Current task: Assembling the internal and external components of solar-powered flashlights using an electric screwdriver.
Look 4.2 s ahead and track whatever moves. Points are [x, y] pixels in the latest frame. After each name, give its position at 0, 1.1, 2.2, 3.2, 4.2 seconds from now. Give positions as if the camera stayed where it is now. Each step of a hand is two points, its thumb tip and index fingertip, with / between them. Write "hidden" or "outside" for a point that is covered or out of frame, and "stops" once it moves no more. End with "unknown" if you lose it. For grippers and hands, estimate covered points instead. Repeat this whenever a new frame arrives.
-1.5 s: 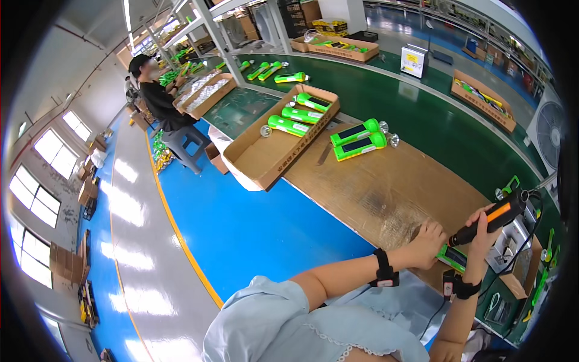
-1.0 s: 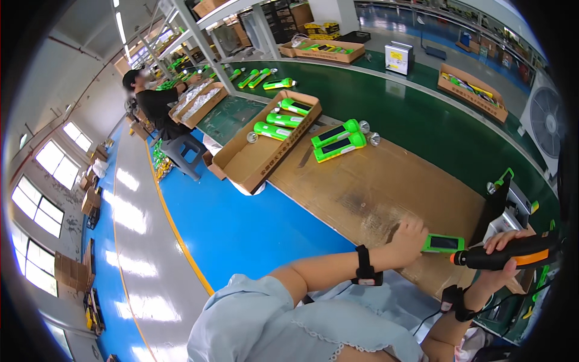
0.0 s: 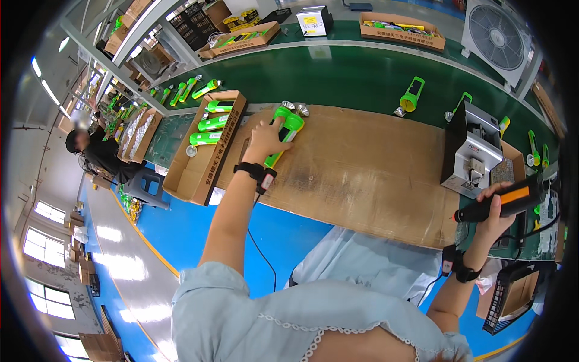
black and orange electric screwdriver: [503, 201] [507, 179] [484, 194] [495, 176] [470, 154]
green solar flashlight: [283, 138] [401, 211] [401, 204] stops
left hand: [291, 147]/[280, 119] [390, 212]/[386, 191] [393, 213]/[391, 192] [392, 216]/[391, 194] [394, 211]/[392, 190]
right hand: [494, 197]/[502, 183] [500, 165]/[500, 160] [471, 188]/[478, 177] [482, 168]/[485, 162] [450, 153]/[454, 151]

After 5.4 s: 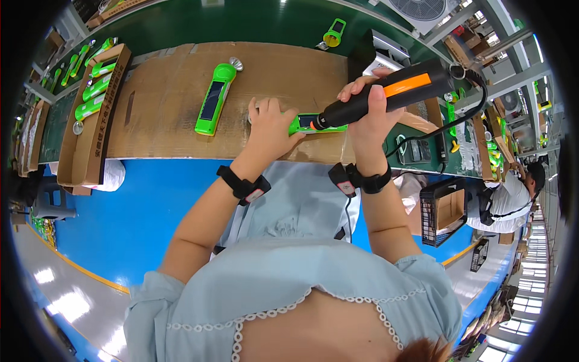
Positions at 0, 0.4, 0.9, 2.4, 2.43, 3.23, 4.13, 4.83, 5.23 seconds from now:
black and orange electric screwdriver: [389, 94] [375, 90] [368, 90] [425, 59] [421, 62] [368, 70] [361, 66] [346, 62] [382, 61]
left hand: [301, 135]/[296, 113] [301, 135]/[298, 113] [302, 135]/[298, 112] [294, 132]/[294, 111] [296, 131]/[294, 110] [305, 139]/[305, 115] [305, 139]/[303, 114] [305, 140]/[298, 116] [291, 142]/[295, 117]
right hand: [372, 84]/[377, 70] [356, 82]/[364, 71] [348, 80]/[357, 72] [416, 45]/[420, 51] [413, 44]/[416, 49] [350, 57]/[350, 58] [337, 57]/[346, 56] [313, 63]/[328, 59] [341, 60]/[371, 47]

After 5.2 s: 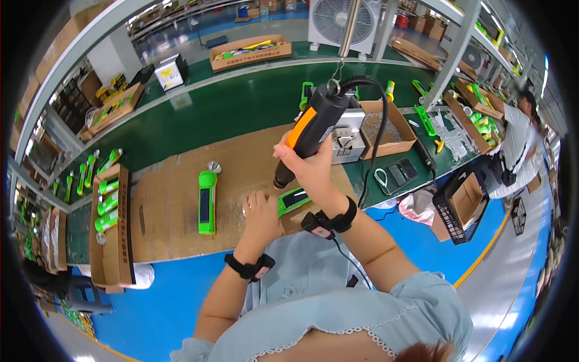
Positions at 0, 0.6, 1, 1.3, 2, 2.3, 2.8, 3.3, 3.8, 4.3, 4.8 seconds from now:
black and orange electric screwdriver: [310, 129] [359, 168] [382, 149] [384, 102] [387, 154] [382, 164] [381, 165] [376, 155] [373, 154] [365, 166] [365, 162]
green solar flashlight: [288, 203] [287, 90] stops
green solar flashlight: [207, 202] [207, 202] [208, 194] [277, 211] [299, 202] [298, 202] [298, 201] [295, 198] [295, 198] [297, 203] [299, 204]
left hand: [281, 217]/[275, 196] [274, 121]/[253, 106] [218, 203]/[204, 189] [276, 227]/[266, 206] [292, 213]/[288, 195] [292, 212]/[287, 195] [293, 212]/[286, 195] [291, 208]/[284, 195] [291, 206]/[281, 196] [296, 215]/[289, 197] [298, 216]/[289, 197]
right hand: [276, 148]/[298, 121] [337, 191]/[359, 161] [359, 158]/[374, 137] [359, 96]/[374, 94] [368, 152]/[375, 142] [364, 162]/[372, 155] [366, 164]/[373, 156] [359, 154]/[365, 144] [357, 158]/[362, 143] [344, 174]/[351, 157] [355, 168]/[359, 149]

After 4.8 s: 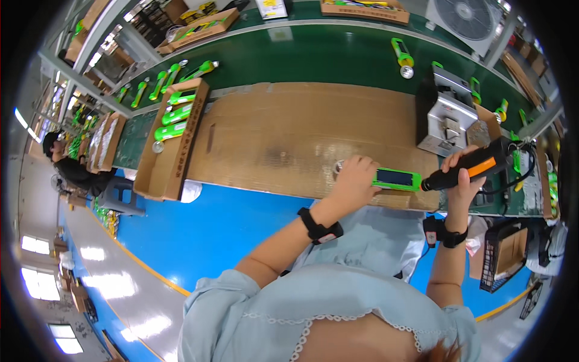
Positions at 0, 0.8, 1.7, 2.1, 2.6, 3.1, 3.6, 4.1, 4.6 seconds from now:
black and orange electric screwdriver: [469, 167] [485, 122] [471, 137] [461, 137] [504, 125] [478, 131] [445, 156] [433, 147] [418, 136]
left hand: [379, 189]/[378, 167] [371, 190]/[375, 168] [372, 188]/[375, 167] [374, 186]/[376, 166] [373, 187]/[375, 165] [375, 185]/[374, 164] [378, 183]/[377, 164] [378, 185]/[378, 163] [367, 182]/[374, 164]
right hand: [459, 169]/[467, 151] [477, 108]/[476, 112] [452, 128]/[461, 127] [440, 134]/[446, 130] [493, 106]/[500, 112] [474, 115]/[472, 114] [432, 148]/[439, 136] [404, 143]/[417, 133] [385, 140]/[401, 129]

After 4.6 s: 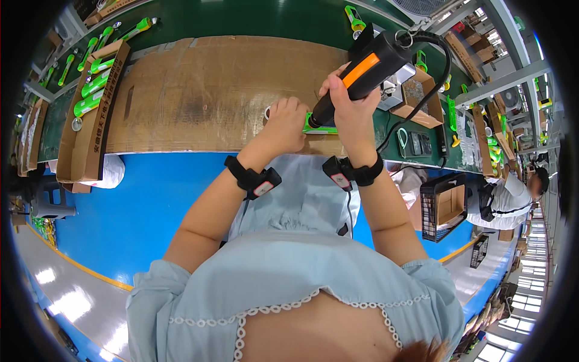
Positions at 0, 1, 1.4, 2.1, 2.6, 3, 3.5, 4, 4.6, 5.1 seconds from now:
black and orange electric screwdriver: [360, 76] [425, 72] [387, 77] [343, 57] [457, 100] [399, 117] [398, 92] [407, 77] [414, 94] [413, 111]
green solar flashlight: [317, 123] [322, 125] [320, 127] [316, 123] [306, 101] [353, 18] stops
left hand: [299, 133]/[306, 113] [291, 134]/[300, 112] [294, 136]/[303, 113] [294, 132]/[301, 111] [291, 127]/[279, 112] [316, 63]/[307, 48] [310, 86]/[310, 84] [309, 83]/[308, 81] [313, 86]/[310, 80] [340, 161]/[336, 151]
right hand: [323, 79]/[341, 69] [423, 52]/[420, 59] [374, 68]/[375, 61] [316, 62]/[324, 56] [439, 106]/[437, 83] [375, 120]/[392, 101] [344, 121]/[371, 112] [343, 112]/[349, 111] [346, 113]/[350, 114] [344, 119]/[350, 120]

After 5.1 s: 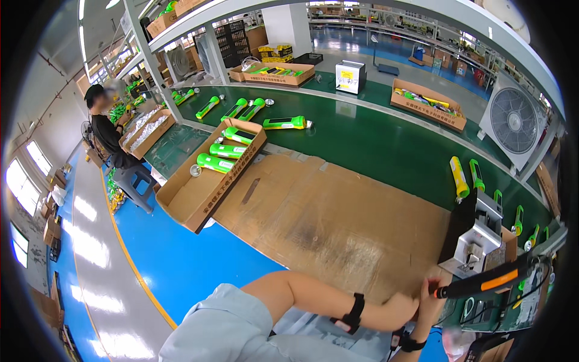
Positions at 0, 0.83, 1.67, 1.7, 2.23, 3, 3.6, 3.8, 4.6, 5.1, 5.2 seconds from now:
black and orange electric screwdriver: [487, 281] [488, 306] [492, 299] [492, 303] [491, 304] [488, 305] [492, 271] [506, 269] [516, 234] [500, 291] [495, 293]
green solar flashlight: [285, 123] [285, 123] [285, 123] [285, 123] [285, 123] [339, 129] [373, 249] [383, 265] [395, 299] [408, 289] [408, 289]
green solar flashlight: [252, 110] [252, 110] [252, 110] [252, 110] [261, 109] [327, 122] [360, 221] stops
left hand: [407, 316]/[408, 307] [382, 348]/[386, 343] [390, 302]/[400, 295] [389, 268]/[394, 260] [285, 131]/[274, 119] [347, 145]/[336, 129] [368, 251]/[366, 233] [373, 268]/[379, 240] [380, 292]/[397, 284] [396, 293]/[394, 274] [395, 294]/[394, 274]
right hand: [426, 282]/[431, 283] [431, 283]/[433, 286] [425, 302]/[448, 286] [426, 304]/[450, 290] [427, 305]/[452, 290] [421, 313]/[455, 306] [477, 267]/[498, 256] [487, 269]/[509, 251] [512, 222]/[516, 223] [493, 288]/[503, 268] [488, 292]/[498, 273]

